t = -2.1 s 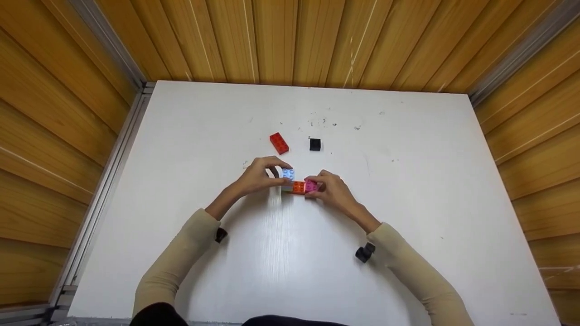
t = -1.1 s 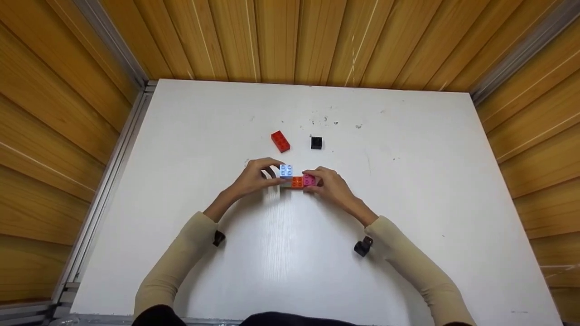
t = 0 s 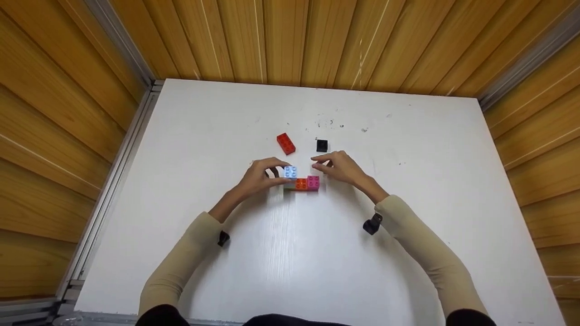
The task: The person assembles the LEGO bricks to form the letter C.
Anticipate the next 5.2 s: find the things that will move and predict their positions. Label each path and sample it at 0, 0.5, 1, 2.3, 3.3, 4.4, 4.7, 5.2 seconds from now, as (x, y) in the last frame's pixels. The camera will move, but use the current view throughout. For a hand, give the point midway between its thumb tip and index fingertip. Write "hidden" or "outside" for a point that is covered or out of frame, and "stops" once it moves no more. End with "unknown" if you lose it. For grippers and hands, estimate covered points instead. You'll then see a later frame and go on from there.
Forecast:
red rectangular brick: (285, 144) (285, 144) (285, 143) (296, 152) (316, 155) (314, 165) (308, 168) (306, 170)
right hand: (317, 166) (296, 149) (289, 152) (300, 156) (319, 158) (317, 169) (312, 173) (308, 174)

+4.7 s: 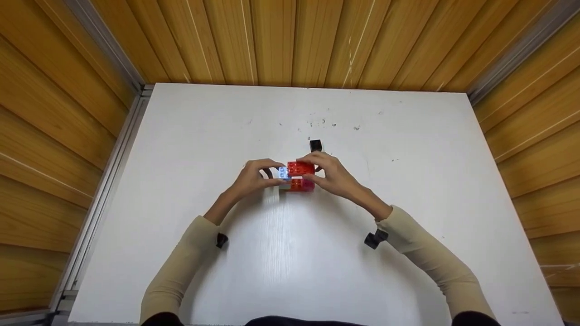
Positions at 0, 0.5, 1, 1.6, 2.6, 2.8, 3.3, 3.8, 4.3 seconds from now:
black square brick: (315, 146) (315, 146) (315, 146) (315, 146) (315, 146) (315, 146) (315, 146) (321, 156) (326, 171)
right hand: (305, 173) (301, 174) (302, 174) (303, 174) (326, 154) (328, 147) (320, 148) (325, 159) (329, 174)

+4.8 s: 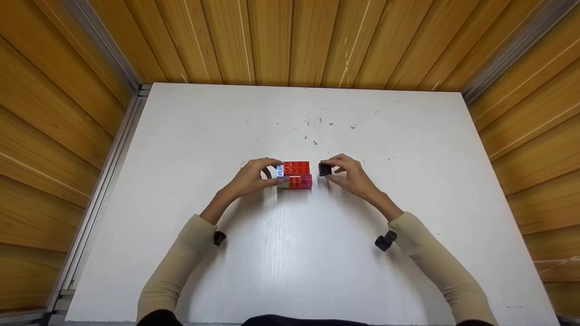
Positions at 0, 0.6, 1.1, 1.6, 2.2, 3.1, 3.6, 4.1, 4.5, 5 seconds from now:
red rectangular brick: (296, 168) (297, 168) (297, 168) (297, 169) (297, 169) (298, 168) (298, 168) (300, 168) (300, 160) (301, 154)
black square brick: (324, 169) (316, 172) (313, 173) (313, 173) (312, 172) (313, 171) (313, 171) (316, 171) (315, 166) (312, 162)
left hand: (288, 176) (297, 173) (301, 171) (302, 171) (302, 172) (303, 172) (303, 172) (300, 173) (290, 177) (290, 172)
right hand: (328, 173) (321, 176) (316, 178) (316, 177) (314, 176) (316, 173) (315, 174) (318, 175) (318, 170) (317, 165)

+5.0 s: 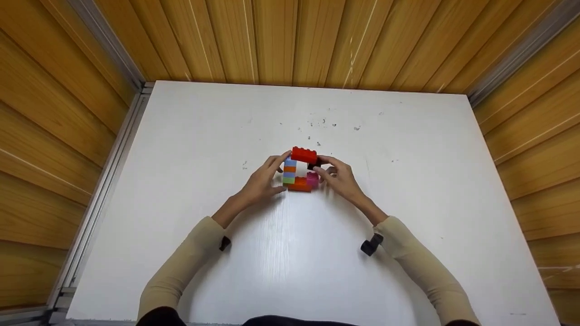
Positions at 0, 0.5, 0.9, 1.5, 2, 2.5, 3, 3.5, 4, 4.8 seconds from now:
red rectangular brick: (304, 155) (303, 156) (304, 160) (304, 169) (304, 171) (305, 172) (304, 163) (303, 153) stops
black square brick: (315, 164) (315, 164) (318, 167) (320, 173) (320, 173) (320, 174) (319, 168) (317, 160) (313, 155) (311, 158)

